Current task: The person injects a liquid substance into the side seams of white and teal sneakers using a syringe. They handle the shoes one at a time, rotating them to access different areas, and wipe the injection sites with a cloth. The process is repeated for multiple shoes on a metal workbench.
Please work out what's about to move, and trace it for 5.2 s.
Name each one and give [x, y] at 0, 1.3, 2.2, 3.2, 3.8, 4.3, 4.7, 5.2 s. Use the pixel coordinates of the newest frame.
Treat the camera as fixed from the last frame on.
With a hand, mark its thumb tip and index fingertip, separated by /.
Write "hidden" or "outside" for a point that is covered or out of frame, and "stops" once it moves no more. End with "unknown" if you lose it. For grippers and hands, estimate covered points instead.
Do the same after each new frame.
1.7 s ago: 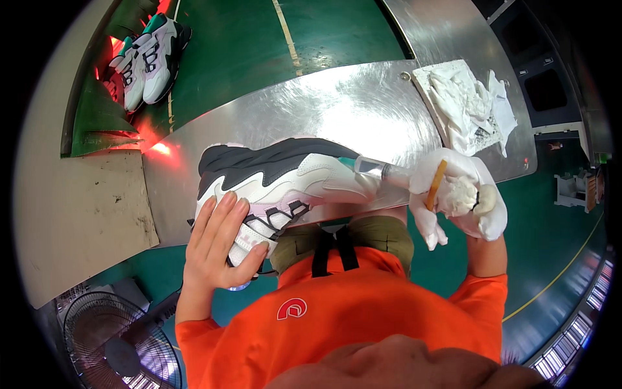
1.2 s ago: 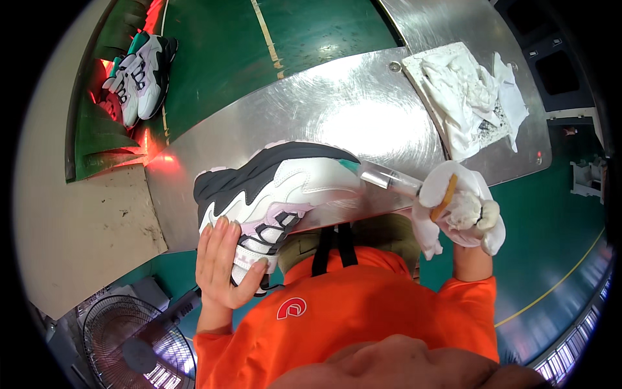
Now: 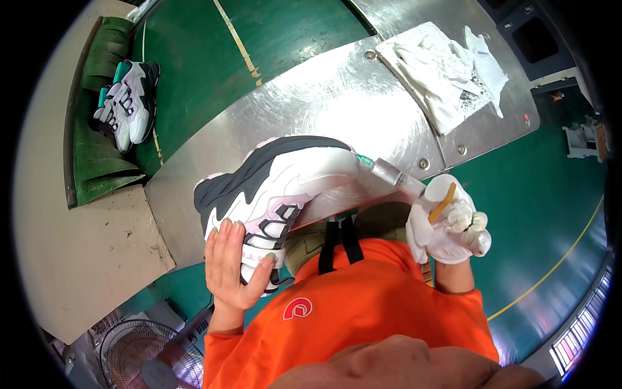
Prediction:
white, lilac and black sneaker: [269, 194] [266, 151] [259, 149] [191, 171] [218, 170] [219, 167] [216, 162] [233, 187]
syringe with cloth wad and tan strip: [400, 180] [372, 155] [372, 155] [167, 141] [238, 123] [229, 134] [243, 122] hidden
left hand: [265, 254]/[264, 252] [235, 210]/[224, 165] [338, 118]/[335, 110] [113, 153]/[128, 118] [134, 150]/[151, 132] [137, 149]/[153, 131] [138, 148]/[155, 131] [237, 100]/[158, 35]
right hand: [481, 250]/[425, 190] [373, 253]/[368, 186] [393, 237]/[375, 174] [245, 212]/[193, 140] [283, 139]/[259, 115] [283, 133]/[248, 127] [325, 99]/[259, 103] outside

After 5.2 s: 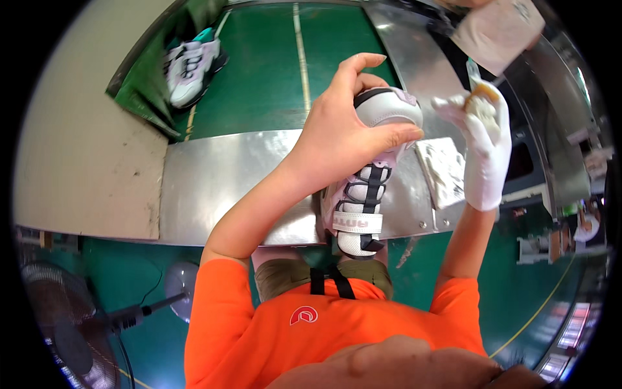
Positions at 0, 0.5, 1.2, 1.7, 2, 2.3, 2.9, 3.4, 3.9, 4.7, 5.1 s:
white, lilac and black sneaker: [364, 175] [389, 205] [330, 112] [218, 70] [218, 68] [208, 83] stops
white, lilac and black sneaker: hidden hidden hidden hidden hidden hidden outside outside [344, 33] [394, 110] [330, 221]
syringe with cloth wad and tan strip: [476, 86] [484, 86] [433, 184] [432, 177] [425, 174] [425, 173] [425, 172] [428, 172] [428, 183] [427, 173] [426, 190]
left hand: [408, 134]/[376, 62] [449, 171]/[430, 97] [307, 54]/[293, 42] [209, 93]/[207, 98] [215, 94]/[193, 97] [268, 96]/[258, 77] [323, 118]/[316, 107] [327, 113]/[322, 101] [344, 13]/[314, 3] [327, 134]/[349, 113] [300, 254]/[318, 244]
right hand: [461, 111]/[472, 84] [435, 117]/[469, 86] [401, 189]/[428, 172] [408, 180]/[428, 168] [401, 181]/[422, 167] [394, 190]/[420, 171] [401, 182]/[420, 167] [406, 182]/[426, 166] [394, 199]/[416, 183] [403, 181]/[419, 167] [413, 205]/[419, 186]

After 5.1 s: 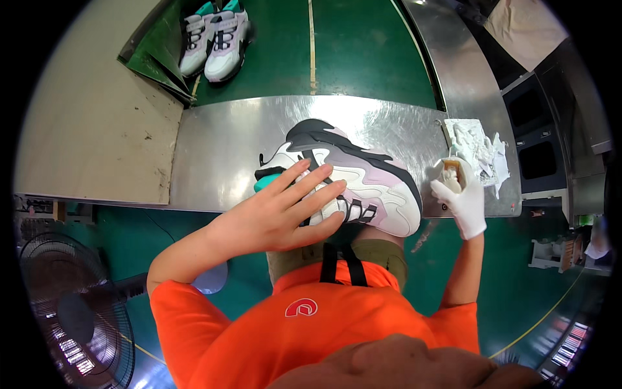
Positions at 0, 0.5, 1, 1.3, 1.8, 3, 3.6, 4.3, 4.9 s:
white, lilac and black sneaker: [345, 180] [326, 150] [316, 149] [314, 149] [315, 149] [350, 150] [390, 161] [398, 172] [404, 176]
syringe with cloth wad and tan strip: [451, 167] [398, 160] [380, 151] [380, 152] [383, 155] [423, 177] [442, 195] [443, 207] [446, 215]
left hand: [312, 221]/[332, 211] [323, 212]/[340, 208] [329, 215]/[340, 208] [331, 215]/[339, 207] [329, 215]/[340, 207] [321, 209]/[338, 204] [321, 210]/[337, 200] [336, 224]/[352, 206] [330, 221]/[349, 206]
right hand: [436, 182]/[444, 163] [473, 207]/[414, 171] [458, 194]/[398, 163] [458, 196]/[398, 165] [462, 190]/[404, 169] [494, 209]/[436, 183] [502, 236]/[451, 203] [487, 252]/[449, 215] [487, 264]/[450, 224]

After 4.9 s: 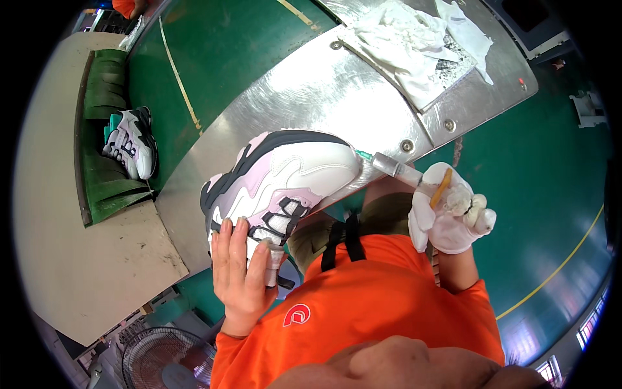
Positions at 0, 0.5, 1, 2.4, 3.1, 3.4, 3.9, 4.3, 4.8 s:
white, lilac and black sneaker: [275, 190] [271, 186] [271, 154] [161, 199] [205, 169] [200, 181] [213, 183] [205, 188] [206, 189]
syringe with cloth wad and tan strip: [401, 172] [388, 184] [371, 172] [146, 191] [149, 120] [296, 79] [260, 139] [243, 128] [235, 129]
left hand: [268, 251]/[262, 239] [266, 250]/[253, 229] [230, 212]/[219, 160] [103, 184]/[111, 136] [147, 183]/[161, 175] [199, 248]/[188, 236] [196, 181]/[188, 172] stops
right hand: [497, 222]/[419, 177] [421, 292]/[399, 205] [379, 268]/[371, 215] [248, 284]/[165, 218] [192, 180]/[172, 101] [322, 147]/[308, 73] [261, 211]/[256, 156] [249, 199]/[238, 149] [247, 201]/[230, 154]

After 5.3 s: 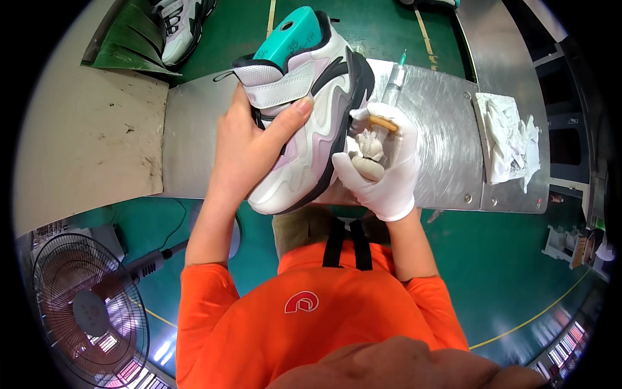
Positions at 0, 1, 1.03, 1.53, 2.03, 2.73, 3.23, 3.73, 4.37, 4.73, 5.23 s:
white, lilac and black sneaker: [303, 112] [275, 70] [274, 67] outside outside [294, 39] [308, 58] [318, 87] [361, 126] [362, 130] [374, 132]
syringe with cloth wad and tan strip: [393, 92] [476, 148] [476, 148] [488, 166] [489, 160] [489, 157] [491, 158] [491, 158] [494, 159] [494, 160] [497, 175]
left hand: [305, 104]/[278, 82] [251, 59]/[241, 51] [249, 56]/[239, 49] outside outside [262, 47]/[231, 26] [279, 63]/[247, 41] [306, 103]/[261, 73] [355, 125]/[322, 96] [361, 153]/[322, 119] [373, 163]/[343, 130]
right hand: [336, 155]/[376, 109] [432, 155]/[469, 134] [434, 156]/[470, 137] [455, 167]/[489, 155] [457, 161]/[486, 151] [456, 155]/[487, 146] [456, 156]/[488, 148] [456, 157]/[488, 148] [455, 161]/[488, 152] [456, 165]/[487, 152] [470, 187]/[491, 168]

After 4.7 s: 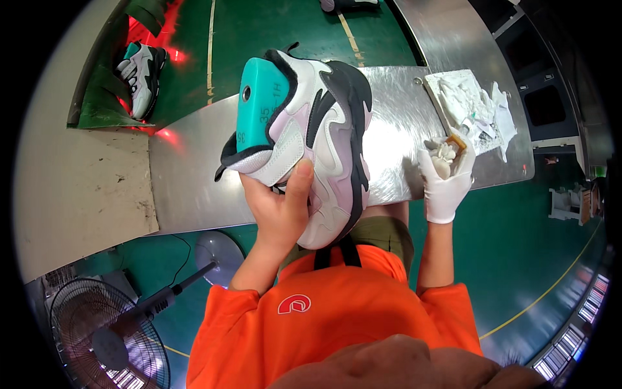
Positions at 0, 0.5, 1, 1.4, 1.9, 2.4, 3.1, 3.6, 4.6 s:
white, lilac and black sneaker: [306, 144] [314, 144] [317, 146] [317, 144] [318, 144] [320, 144] [309, 143] [302, 141] [168, 42]
syringe with cloth wad and tan strip: [459, 138] [465, 153] [403, 177] [397, 174] [394, 175] [394, 176] [455, 156] [397, 93] [462, 131]
left hand: [307, 165]/[271, 142] [316, 172]/[287, 148] [325, 172]/[293, 147] [323, 174]/[296, 152] [331, 176]/[297, 149] [328, 174]/[289, 140] [307, 155]/[271, 129] unknown
right hand: [419, 153]/[450, 132] [438, 171]/[458, 147] [425, 286]/[410, 195] [421, 278]/[398, 190] [411, 278]/[398, 193] [407, 274]/[396, 197] [458, 250]/[460, 168] [352, 164]/[388, 109] [423, 148]/[453, 129]

